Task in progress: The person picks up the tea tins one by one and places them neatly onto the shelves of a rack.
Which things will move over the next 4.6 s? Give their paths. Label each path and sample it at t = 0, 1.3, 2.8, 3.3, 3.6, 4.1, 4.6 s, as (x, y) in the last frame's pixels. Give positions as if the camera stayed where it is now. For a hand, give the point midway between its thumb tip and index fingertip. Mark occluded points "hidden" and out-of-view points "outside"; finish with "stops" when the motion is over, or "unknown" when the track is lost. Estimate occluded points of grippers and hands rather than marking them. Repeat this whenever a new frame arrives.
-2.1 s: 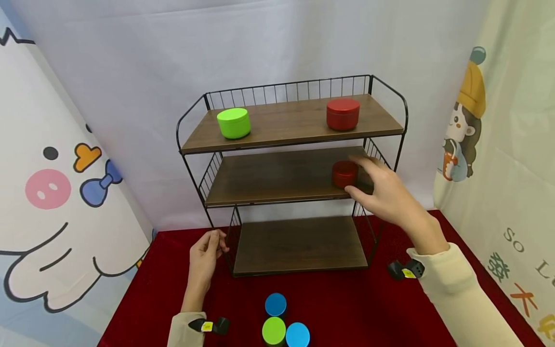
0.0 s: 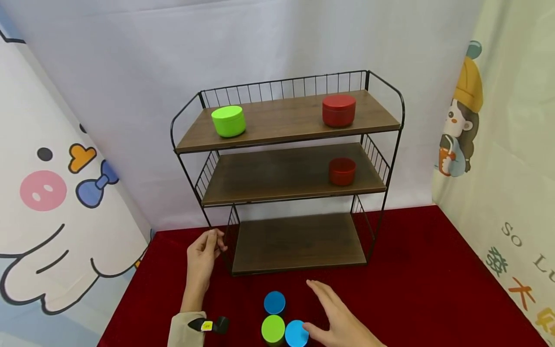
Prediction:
taller shiny blue tea tin: (297, 334) (296, 336) (304, 316) (299, 287) (296, 275) (290, 258) (275, 234)
right hand: (300, 294) (285, 326) (297, 307) (293, 279) (290, 270) (284, 253) (271, 231)

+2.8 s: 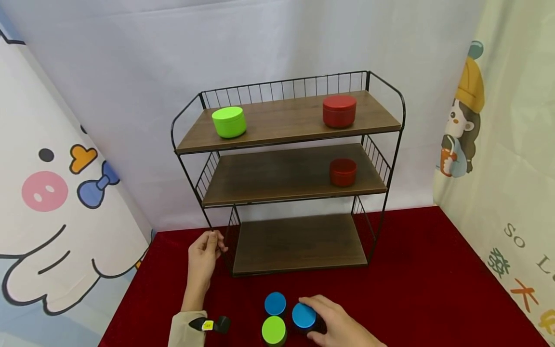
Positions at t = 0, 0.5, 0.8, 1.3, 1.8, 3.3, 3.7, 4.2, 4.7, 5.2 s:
taller shiny blue tea tin: (304, 317) (300, 288) (296, 276) (291, 258) (276, 234) (239, 192) (236, 185) (238, 180) stops
right hand: (298, 308) (294, 280) (291, 271) (285, 254) (271, 232) (237, 191) (234, 183) (234, 178) (237, 179) (240, 179)

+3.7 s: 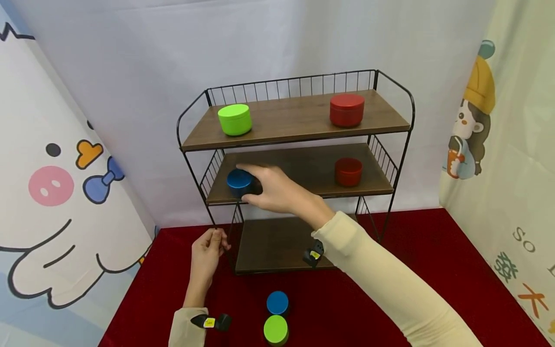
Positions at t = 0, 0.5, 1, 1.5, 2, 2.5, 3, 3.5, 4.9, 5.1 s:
right hand: (239, 181) (239, 176) (241, 177) (245, 177) (257, 189) (269, 223) (275, 262) (282, 283) (277, 293) (276, 293)

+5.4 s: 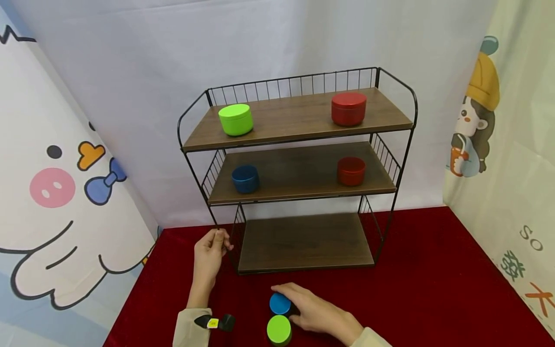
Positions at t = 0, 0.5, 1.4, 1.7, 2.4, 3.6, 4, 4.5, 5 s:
short blue tea tin: (280, 304) (280, 304) (287, 297) (294, 291) (314, 267) (337, 252) (343, 249) stops
right hand: (277, 294) (276, 297) (282, 290) (289, 282) (308, 260) (329, 246) (335, 243) stops

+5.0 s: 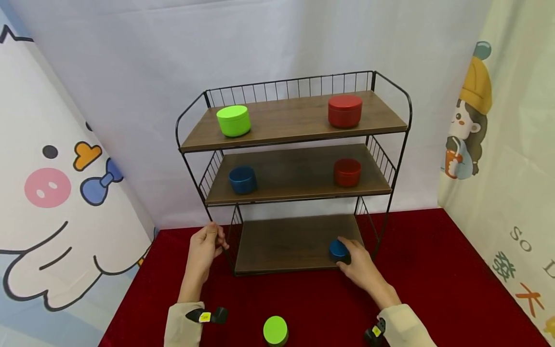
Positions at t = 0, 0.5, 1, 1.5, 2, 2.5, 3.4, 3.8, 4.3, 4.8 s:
right hand: (332, 245) (333, 246) (329, 253) (322, 272) (317, 294) (311, 306) (291, 316) (277, 312) (263, 316) (261, 322)

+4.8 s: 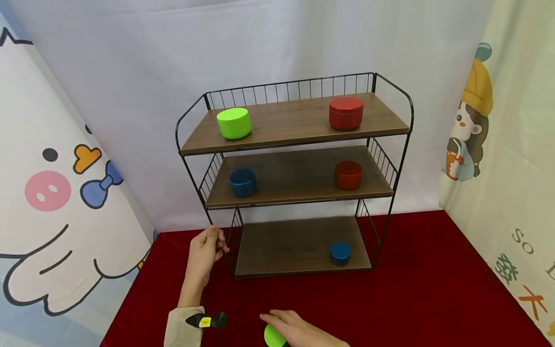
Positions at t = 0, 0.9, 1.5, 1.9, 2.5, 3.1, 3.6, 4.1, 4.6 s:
small green tea tin: (276, 335) (274, 336) (272, 324) (273, 306) (264, 284) (259, 269) (257, 262) stops
right hand: (262, 326) (262, 330) (266, 317) (266, 299) (258, 278) (253, 265) (252, 257) stops

